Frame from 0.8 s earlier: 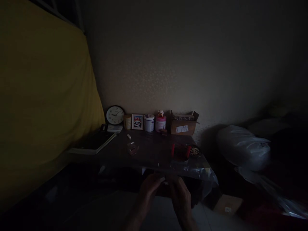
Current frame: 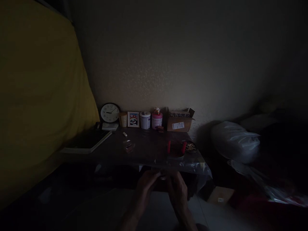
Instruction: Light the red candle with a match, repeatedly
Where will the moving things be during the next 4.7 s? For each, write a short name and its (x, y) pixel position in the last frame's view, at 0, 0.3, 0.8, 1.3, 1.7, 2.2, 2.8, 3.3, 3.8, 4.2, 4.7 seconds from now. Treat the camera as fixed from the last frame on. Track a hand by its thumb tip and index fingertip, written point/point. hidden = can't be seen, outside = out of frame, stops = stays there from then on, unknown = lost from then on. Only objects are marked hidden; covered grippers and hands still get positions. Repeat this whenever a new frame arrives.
small matchbox: (156, 173) (157, 171) (157, 172) (157, 173) (140, 177) (137, 180) (137, 179) stops
wooden match: (164, 175) (164, 171) (164, 173) (171, 170) (178, 162) (178, 159) (176, 152) (173, 147) (173, 143) stops
left hand: (156, 173)/(159, 171) (157, 172)/(158, 170) (157, 174)/(158, 172) (156, 173)/(157, 172) (140, 176)/(139, 176) (136, 180)/(137, 179) (129, 179)/(133, 178) (135, 179)/(137, 179) (135, 177)/(136, 178) (135, 178)/(136, 179) (135, 180)/(136, 179)
right hand: (170, 176)/(166, 174) (170, 177)/(165, 175) (169, 175)/(167, 174) (174, 172)/(171, 171) (183, 164)/(181, 163) (182, 161)/(180, 161) (179, 155)/(178, 154) (177, 149)/(176, 150) (176, 144)/(176, 145) (175, 142)/(175, 143) (174, 142)/(174, 143)

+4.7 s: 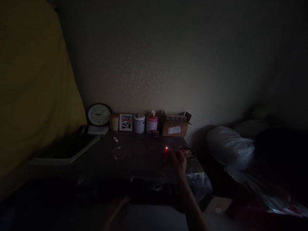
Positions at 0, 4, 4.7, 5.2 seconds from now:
small matchbox: (126, 200) hidden (149, 179) (149, 179)
right hand: (172, 151)/(171, 152) (159, 174)/(154, 176) (152, 183)/(150, 181) (151, 183)/(150, 182)

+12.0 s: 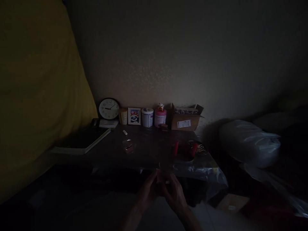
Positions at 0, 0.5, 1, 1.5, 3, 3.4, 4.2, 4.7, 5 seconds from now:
small matchbox: (161, 177) (162, 178) (161, 183) (162, 187) (162, 190) stops
wooden match: (159, 166) (159, 167) hidden hidden (164, 180) stops
left hand: (156, 171)/(165, 173) (159, 173)/(166, 174) (158, 176)/(164, 177) (160, 177)/(166, 180) (162, 181)/(166, 185) stops
right hand: (163, 183)/(159, 171) (164, 181)/(161, 171) (169, 175)/(166, 174) (169, 176)/(167, 176) (167, 184)/(162, 183) (169, 185)/(165, 186) unknown

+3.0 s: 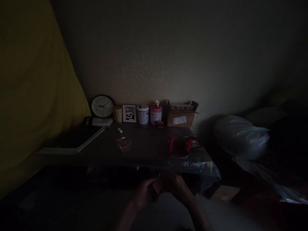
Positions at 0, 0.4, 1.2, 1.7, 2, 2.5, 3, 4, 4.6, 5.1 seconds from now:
small matchbox: (158, 186) (158, 187) (158, 187) (158, 188) (158, 188) (157, 187) (158, 187) (155, 174) (154, 170) (154, 170)
wooden match: (160, 176) (160, 176) (160, 176) (160, 176) (160, 176) (160, 175) (162, 173) (166, 168) (160, 171) (157, 167)
left hand: (157, 177)/(162, 180) (157, 177)/(161, 182) (157, 177)/(162, 182) (157, 178)/(162, 182) (157, 177)/(161, 181) (157, 177)/(162, 181) (157, 177)/(162, 180) (151, 168)/(157, 167) (150, 166)/(155, 165) (150, 164)/(156, 162)

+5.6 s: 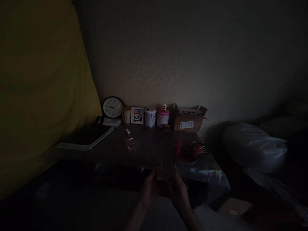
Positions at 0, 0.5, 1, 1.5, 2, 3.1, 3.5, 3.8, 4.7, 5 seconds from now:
small matchbox: (161, 175) (161, 173) (162, 175) (163, 176) (163, 176) (163, 177) (161, 174) (158, 173) (165, 180) (156, 183)
wooden match: (161, 166) (162, 167) (169, 175) (171, 175) (172, 174) (172, 175) (173, 172) (179, 170) (182, 180) (195, 178)
left hand: (158, 167)/(165, 171) (159, 169)/(161, 167) (163, 173)/(165, 171) (163, 173)/(167, 169) (165, 175)/(168, 171) (167, 176)/(169, 170) (162, 173)/(163, 168) (159, 173)/(161, 169) (166, 180)/(167, 176) (157, 182)/(159, 177)
right hand: (167, 179)/(166, 179) (169, 179)/(168, 180) (171, 176)/(170, 177) (174, 173)/(175, 173) (174, 176)/(173, 173) (176, 175)/(174, 173) (177, 172)/(175, 173) (183, 171)/(181, 170) (185, 188)/(179, 187) (197, 179)/(194, 176)

